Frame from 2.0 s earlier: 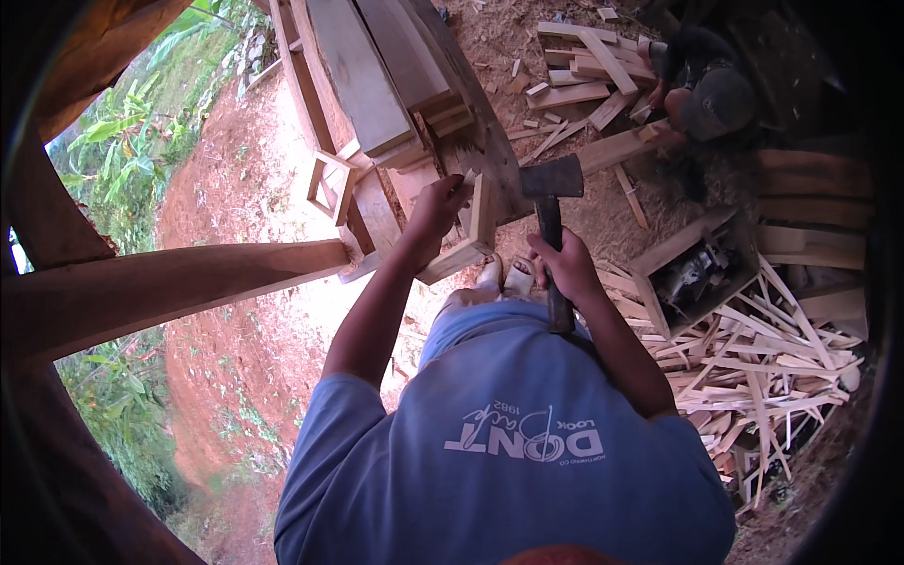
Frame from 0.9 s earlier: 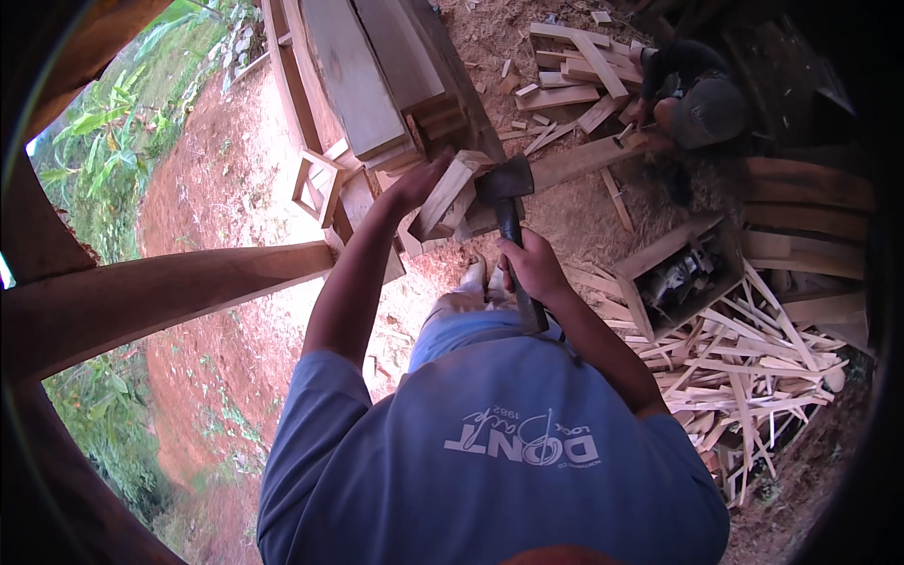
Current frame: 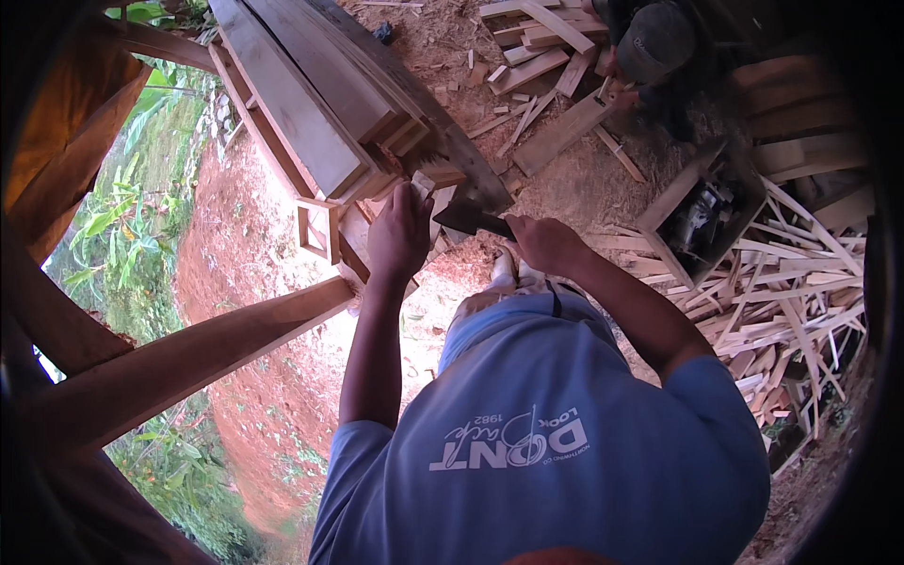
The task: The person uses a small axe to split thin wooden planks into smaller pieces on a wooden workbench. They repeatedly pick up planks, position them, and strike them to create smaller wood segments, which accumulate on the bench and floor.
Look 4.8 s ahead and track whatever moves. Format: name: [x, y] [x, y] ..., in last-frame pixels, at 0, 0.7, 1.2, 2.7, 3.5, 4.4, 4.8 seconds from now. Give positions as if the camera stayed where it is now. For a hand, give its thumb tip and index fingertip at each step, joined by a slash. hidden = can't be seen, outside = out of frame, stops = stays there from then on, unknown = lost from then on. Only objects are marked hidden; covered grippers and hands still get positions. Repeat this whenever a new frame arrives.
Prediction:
small axe with black handle: [487, 223] [491, 210] [506, 202] [461, 168] [460, 167] [464, 168] [468, 169]
small square wooden frame: [441, 198] [450, 197] [464, 188] [406, 162] [413, 166] stops
left hand: [428, 202]/[411, 193] [444, 195]/[428, 182] [469, 164]/[451, 156] [405, 127]/[393, 132] [405, 129]/[397, 127] [392, 150]/[397, 143] [399, 137]/[406, 135]
right hand: [511, 246]/[519, 227] [509, 230]/[515, 218] [524, 226]/[534, 214] [475, 212]/[484, 197] [475, 210]/[482, 198] [474, 217]/[479, 200] [479, 215]/[486, 200]

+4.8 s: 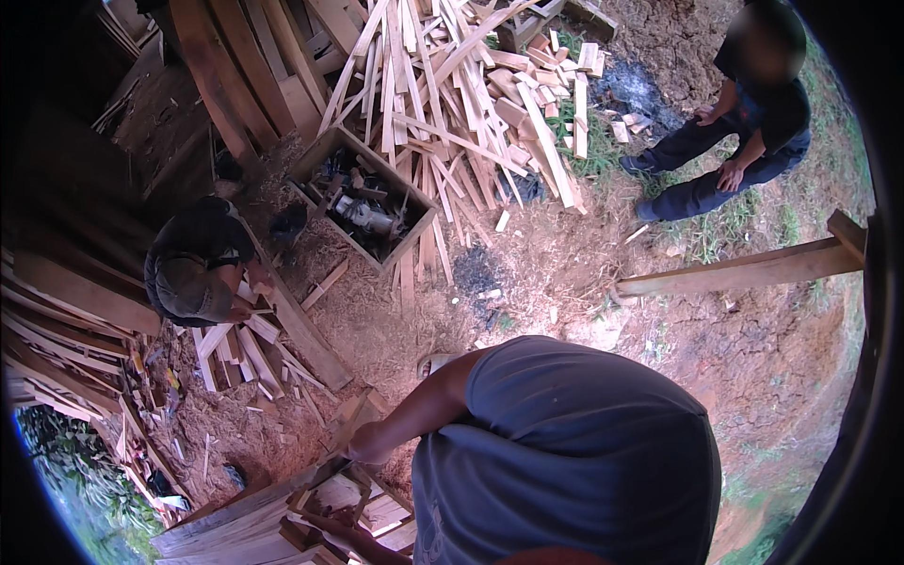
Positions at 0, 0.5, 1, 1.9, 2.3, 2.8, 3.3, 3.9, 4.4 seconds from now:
small axe with black handle: [329, 469] [331, 469] [330, 469] [357, 443] [315, 438] [310, 447] [326, 450] [318, 448] [326, 444]
small square wooden frame: [329, 503] [333, 503] [330, 501] [332, 495] [330, 482] stops
left hand: [305, 517]/[306, 507] [306, 516]/[310, 506] [304, 511]/[312, 500] [310, 511]/[343, 503] [308, 500]/[347, 491] stops
right hand: [367, 461]/[355, 452] [368, 462]/[354, 451] [368, 462]/[353, 451] [382, 434]/[378, 420] [346, 432]/[350, 417] [341, 441]/[343, 425] [351, 440]/[350, 425] [349, 439]/[347, 424] [357, 437]/[358, 423]

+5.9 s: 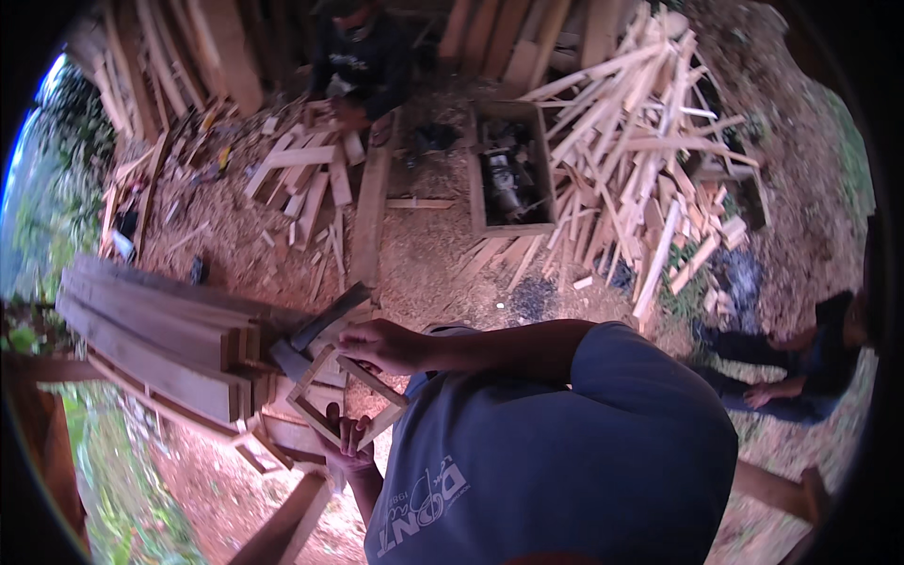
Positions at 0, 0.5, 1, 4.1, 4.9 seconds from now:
small square wooden frame: [346, 400] [386, 341] [420, 293] hidden hidden
left hand: [311, 418]/[330, 423] [316, 361]/[302, 349] [441, 315]/[427, 303] unknown
right hand: [338, 349]/[348, 362] [398, 305]/[401, 312] [429, 292]/[430, 281] [468, 352]/[473, 355] [462, 338]/[470, 344]

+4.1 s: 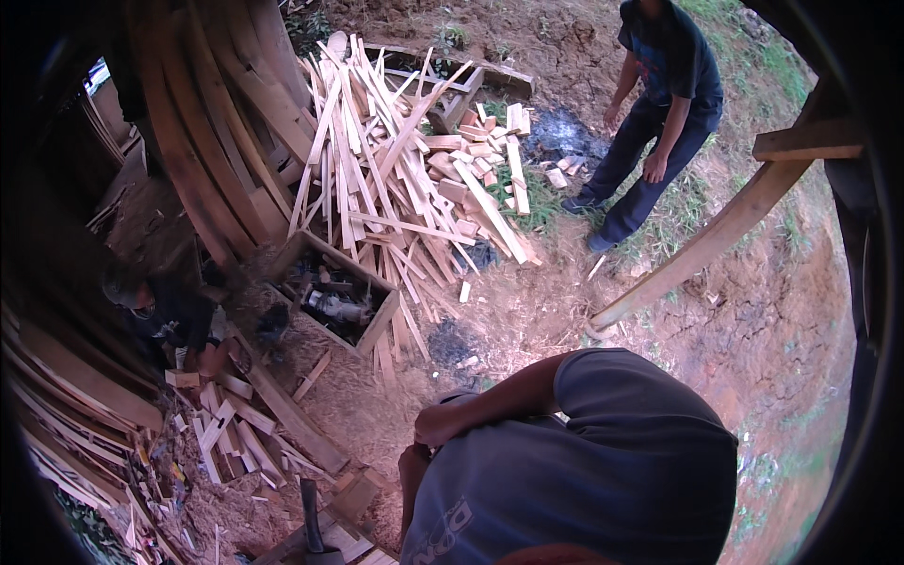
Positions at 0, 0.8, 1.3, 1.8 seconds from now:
right hand: [420, 442]/[429, 439] [403, 440]/[416, 436] [455, 397]/[461, 394] [471, 397]/[470, 397]

